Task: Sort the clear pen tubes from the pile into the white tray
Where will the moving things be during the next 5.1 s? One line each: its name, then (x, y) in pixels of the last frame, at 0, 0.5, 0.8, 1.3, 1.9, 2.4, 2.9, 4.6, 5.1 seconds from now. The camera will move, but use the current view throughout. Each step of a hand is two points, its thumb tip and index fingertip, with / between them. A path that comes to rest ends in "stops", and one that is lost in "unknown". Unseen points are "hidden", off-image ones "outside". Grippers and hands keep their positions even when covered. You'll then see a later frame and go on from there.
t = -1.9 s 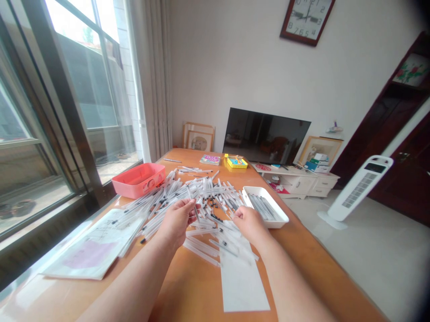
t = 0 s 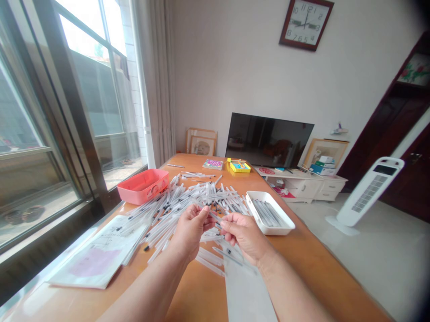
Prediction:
clear pen with black tip: (216, 218) (217, 218) (218, 219) (223, 223) (252, 205) (272, 209) hidden hidden hidden
left hand: (212, 207)/(206, 215) (212, 207)/(208, 214) (213, 207)/(209, 215) (214, 209)/(210, 217) (215, 210)/(214, 214) (206, 206)/(205, 209) (202, 204)/(200, 208) (198, 204)/(195, 206) (200, 205)/(196, 207)
right hand: (222, 223)/(223, 226) (224, 223)/(224, 226) (225, 223)/(225, 226) (229, 218)/(227, 227) (256, 210)/(256, 213) (280, 217)/(277, 216) (278, 211)/(277, 212) (248, 229)/(246, 230) (251, 237)/(249, 237)

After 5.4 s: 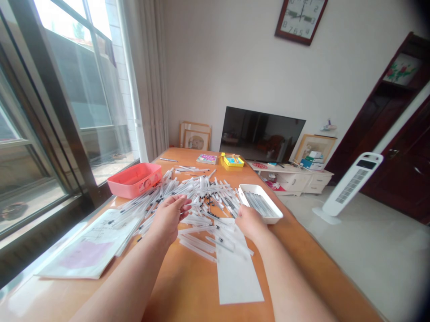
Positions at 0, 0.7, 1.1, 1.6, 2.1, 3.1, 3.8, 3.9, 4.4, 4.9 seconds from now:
clear pen tube: hidden hidden (226, 215) (221, 217) (200, 196) (199, 198) (199, 197) (200, 197) (207, 218) (204, 214)
left hand: (190, 197)/(187, 199) (183, 194)/(181, 195) (205, 205)/(204, 201) (220, 224)/(227, 208) (206, 204)/(208, 211) (199, 197)/(201, 204) (200, 198)/(201, 206) (201, 199)/(202, 207) (207, 204)/(212, 210) (197, 198)/(202, 200)
right hand: (241, 221)/(240, 219) (239, 242)/(240, 240) (227, 214)/(228, 214) (221, 207)/(221, 207) (232, 206)/(231, 207) unknown

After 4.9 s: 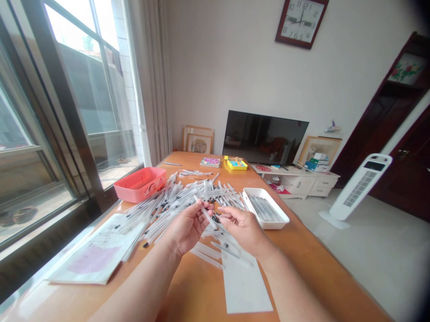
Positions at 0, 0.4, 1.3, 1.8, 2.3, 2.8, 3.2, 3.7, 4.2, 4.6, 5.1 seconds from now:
clear pen tube: (209, 218) (214, 223) (218, 222) (220, 222) (215, 220) (210, 216) (209, 215) (214, 216) (218, 219) stops
thin pen ink refill: (219, 219) (226, 207) (244, 203) (234, 207) hidden hidden hidden hidden hidden hidden hidden
left hand: (202, 202)/(207, 205) (211, 207)/(216, 210) (225, 226)/(225, 233) (226, 227)/(225, 236) (222, 220)/(223, 230) (218, 215)/(218, 224) (218, 215)/(216, 218) (219, 219)/(219, 224) (223, 224)/(224, 228) (223, 226)/(224, 231) (224, 227)/(225, 232)
right hand: (225, 219)/(218, 211) (235, 207)/(231, 207) (256, 196)/(254, 198) (242, 201)/(243, 197) (228, 215)/(219, 208) (234, 219)/(230, 219) (230, 225)/(229, 224) (233, 210)/(231, 215) (233, 211)/(231, 218) (232, 213)/(232, 221) (231, 214)/(232, 222)

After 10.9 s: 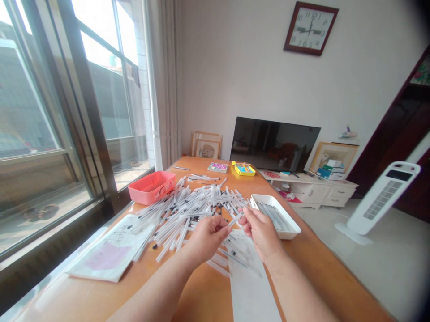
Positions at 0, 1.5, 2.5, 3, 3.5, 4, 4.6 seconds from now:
left hand: (233, 229)/(227, 235) (171, 248)/(178, 240) (172, 235)/(177, 233) (177, 242)/(182, 238) (185, 224)/(189, 218) (219, 222)/(219, 219) (219, 222)/(219, 217)
right hand: (245, 208)/(241, 213) (255, 204)/(253, 212) (256, 204)/(253, 213) (255, 204)/(253, 212) (254, 205)/(252, 214) (259, 204)/(253, 209) (255, 204)/(251, 209)

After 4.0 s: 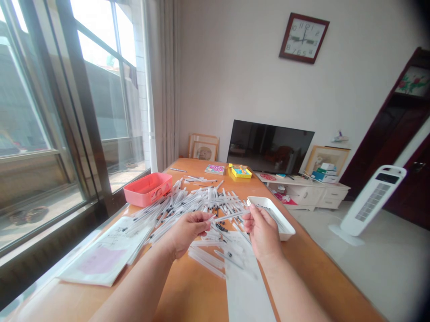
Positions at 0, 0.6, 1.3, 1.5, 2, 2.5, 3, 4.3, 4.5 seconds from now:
clear pen tube: (230, 216) (228, 216) (211, 217) (212, 217) (214, 218) (215, 218) (214, 216) (262, 203) (272, 194)
left hand: (215, 225)/(215, 221) (215, 224)/(215, 220) (206, 208)/(207, 206) (206, 208)/(206, 206) (209, 208)/(209, 207) (213, 208)/(211, 208) (207, 206)/(209, 203) (217, 212)/(216, 213) (214, 207)/(212, 208)
right hand: (254, 206)/(249, 211) (251, 206)/(247, 211) (220, 223)/(217, 231) (220, 224)/(217, 230) (222, 224)/(222, 233) (223, 224)/(223, 233) (222, 222)/(221, 230) (263, 197)/(257, 200) (267, 198)/(268, 200)

